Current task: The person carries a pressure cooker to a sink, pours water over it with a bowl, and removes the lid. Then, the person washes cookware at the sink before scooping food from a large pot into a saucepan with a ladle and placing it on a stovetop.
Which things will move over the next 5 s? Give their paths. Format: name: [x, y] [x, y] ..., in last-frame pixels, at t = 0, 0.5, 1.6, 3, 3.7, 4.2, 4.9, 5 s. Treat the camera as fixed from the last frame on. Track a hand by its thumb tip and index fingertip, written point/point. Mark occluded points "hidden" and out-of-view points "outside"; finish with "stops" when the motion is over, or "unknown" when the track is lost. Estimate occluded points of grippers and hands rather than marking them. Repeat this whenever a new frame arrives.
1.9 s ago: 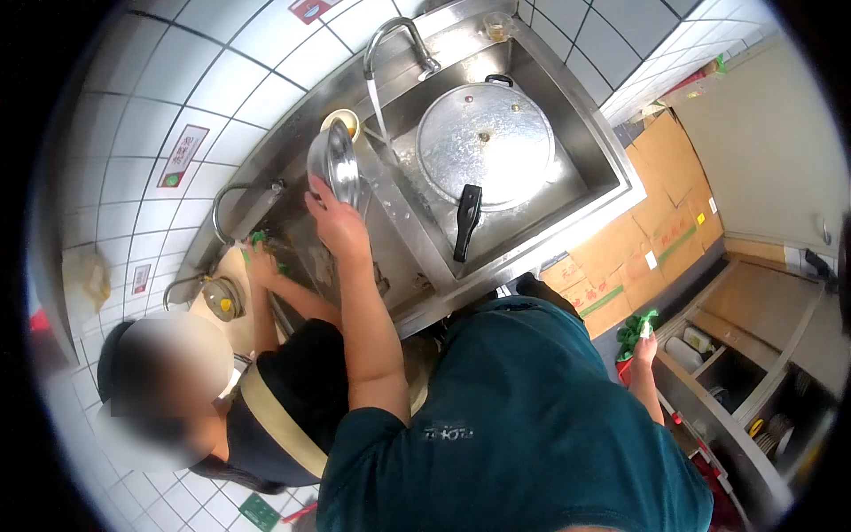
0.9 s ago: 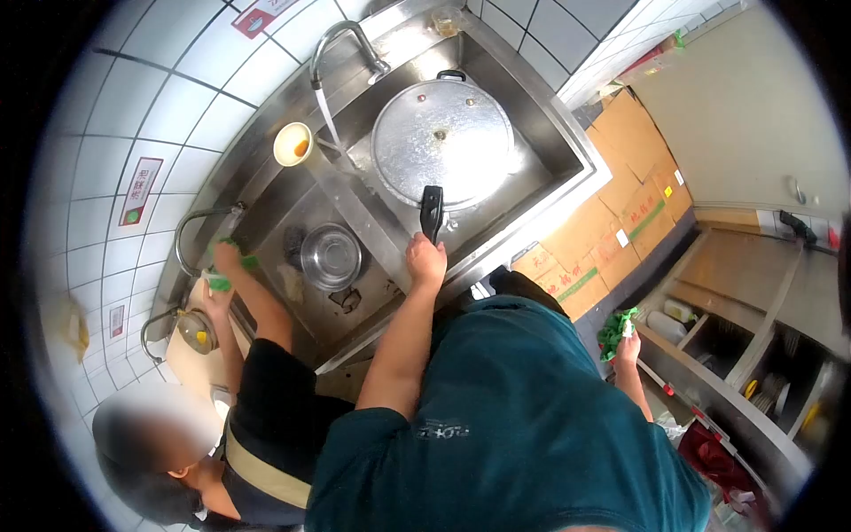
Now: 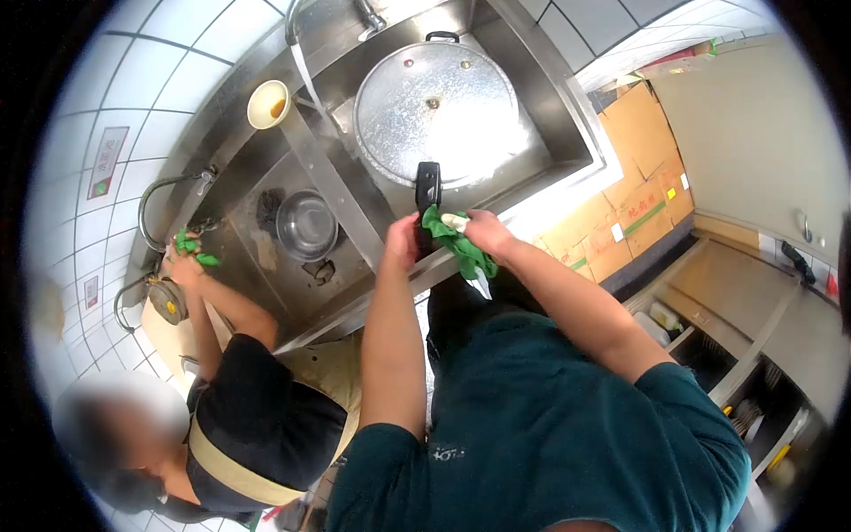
pressure cooker lid: [435, 110] [431, 108] [431, 97] [439, 103] [439, 103] [441, 99] stops
pressure cooker pot: hidden hidden [430, 173] [447, 111] stops
green cloth: [459, 245] [435, 245] [482, 233] [577, 249] [509, 249] [484, 191] stops
left hand: [417, 211]/[435, 211] [413, 198]/[424, 208] [421, 218]/[414, 213] [518, 241]/[504, 226] [455, 251]/[454, 245] [501, 191]/[475, 192] [493, 193]/[481, 200] [488, 194]/[476, 199]
right hand: [448, 219]/[456, 225] [418, 210]/[418, 227] [452, 212]/[465, 216] [604, 230]/[580, 227] [564, 248]/[549, 228] [637, 236]/[634, 222] [686, 226]/[683, 219] [685, 223]/[682, 217]

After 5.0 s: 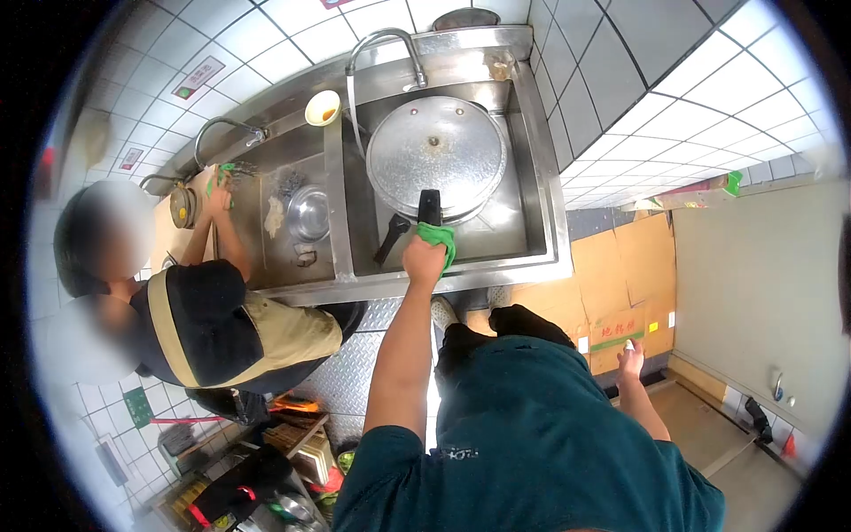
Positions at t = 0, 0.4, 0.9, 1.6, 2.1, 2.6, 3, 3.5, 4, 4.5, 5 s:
pressure cooker lid: [435, 154] [436, 183] [350, 229] [341, 220] [343, 215] [340, 230] stops
green cloth: [437, 241] [432, 284] [381, 315] [381, 304] [379, 301] [367, 313] stops
left hand: [439, 244]/[429, 245] [432, 291]/[420, 283] [375, 322]/[369, 317] [371, 306]/[366, 304] [370, 303]/[365, 301] [368, 313]/[359, 310] [370, 312]/[358, 311] [370, 316]/[343, 308] [371, 310]/[350, 306] [368, 311]/[358, 309] [369, 310]/[362, 306]
right hand: [629, 342]/[630, 337] [622, 338]/[624, 329] [614, 333]/[614, 320] [622, 337]/[624, 327] [619, 338]/[620, 329] [618, 342]/[620, 335] [618, 335]/[619, 326] [612, 332]/[613, 325] [618, 332]/[620, 326] [598, 353]/[601, 344] [571, 362]/[577, 356]

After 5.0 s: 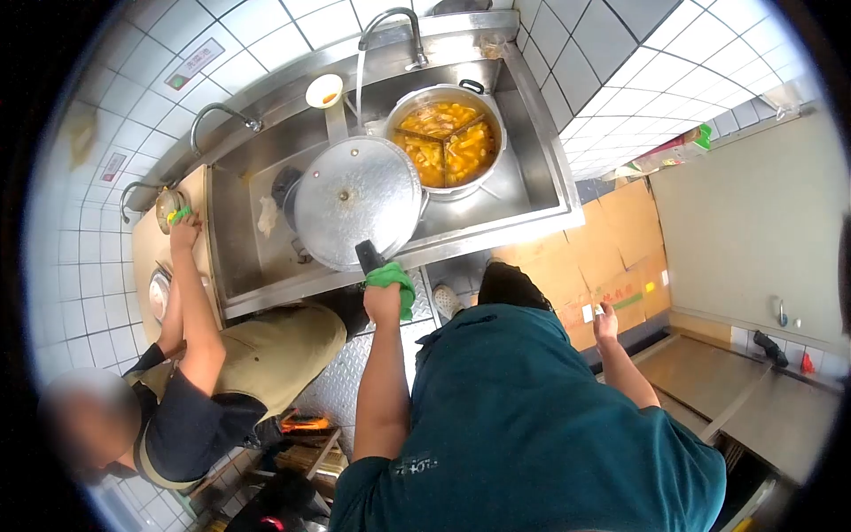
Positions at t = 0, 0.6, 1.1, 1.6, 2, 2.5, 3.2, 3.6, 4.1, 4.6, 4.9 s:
pressure cooker lid: [356, 201] [352, 200] [356, 204] [355, 212] [353, 221] [353, 217] [355, 212] [353, 214] [354, 213] [358, 208] [358, 207]
right hand: [598, 308]/[601, 303] [583, 226]/[582, 216] [558, 166]/[543, 145] [479, 81]/[472, 74] [470, 82]/[476, 86] [481, 92]/[483, 95] [499, 97]/[502, 101] [502, 99]/[505, 104] [511, 101]/[501, 84] [514, 97]/[505, 80] [511, 86]/[506, 72]

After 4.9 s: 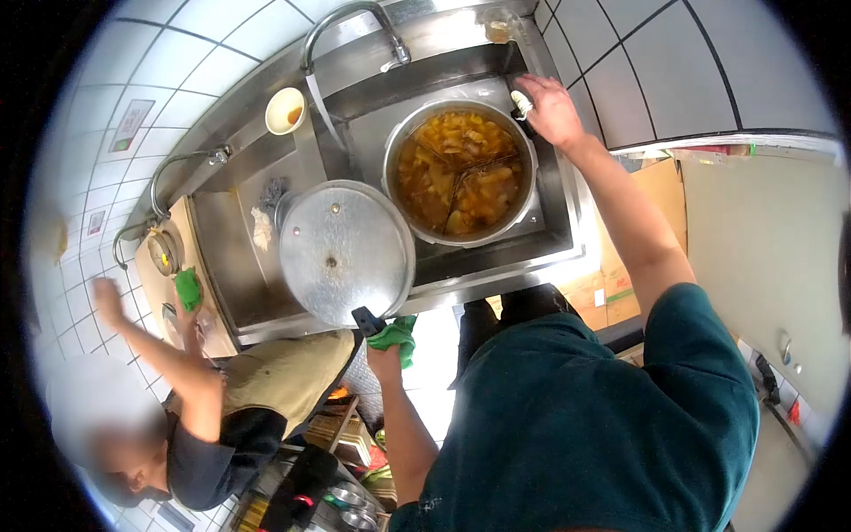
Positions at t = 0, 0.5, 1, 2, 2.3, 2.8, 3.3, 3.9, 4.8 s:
gooseneck faucet: [368, 9] [368, 9] [373, 41] stops
right hand: [527, 102]/[520, 79] [504, 104]/[491, 80] [406, 73]/[388, 61] [385, 79]/[389, 74] stops

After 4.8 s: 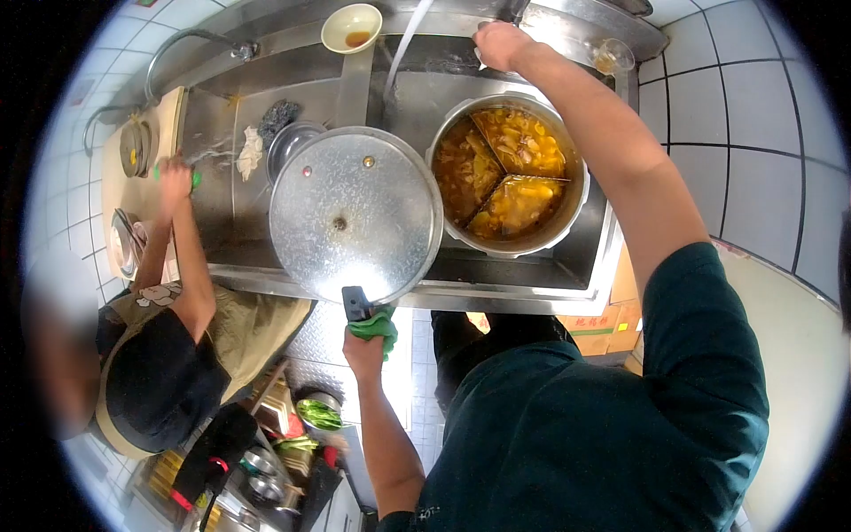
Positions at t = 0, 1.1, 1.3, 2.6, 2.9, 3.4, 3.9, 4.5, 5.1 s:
right hand: [487, 49]/[486, 46] [489, 48]/[486, 44] [488, 48]/[485, 44] [487, 48]/[486, 45] [487, 49]/[485, 45] [489, 49]/[484, 45] [491, 46]/[487, 41] [500, 38]/[493, 29] [510, 39]/[499, 28]

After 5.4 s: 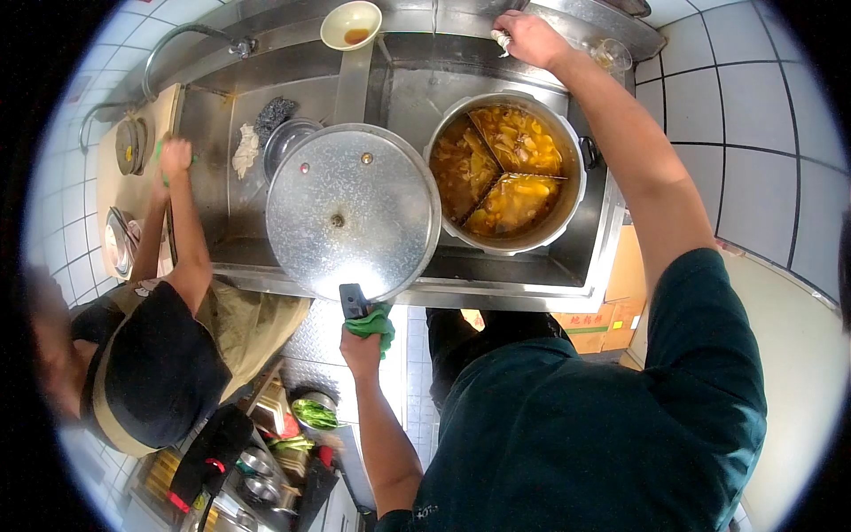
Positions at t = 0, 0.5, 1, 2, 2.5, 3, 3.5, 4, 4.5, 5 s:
pressure cooker lid: [352, 213] [352, 213] [352, 213] [352, 216] [363, 348] [359, 482] [366, 517] [376, 531] outside outside
green cloth: [372, 325] [372, 325] [373, 324] [373, 330] [395, 421] [414, 498] [409, 515] [405, 527] outside outside
gooseneck faucet: [512, 7] [513, 6] [515, 7] outside outside outside outside hidden hidden hidden
left hand: [379, 321]/[366, 322] [379, 322]/[367, 323] [378, 323]/[365, 324] [378, 325]/[380, 325] [394, 431]/[382, 423] [414, 501]/[413, 502] [408, 518]/[410, 515] [402, 529]/[407, 528] outside outside
right hand: [511, 38]/[498, 26] [513, 38]/[501, 26] [513, 38]/[501, 26] [531, 60]/[521, 33] [618, 167]/[604, 132] [419, 422]/[397, 424] [396, 435]/[379, 426] [283, 484]/[272, 480] [328, 483]/[323, 476] [324, 494]/[320, 489]

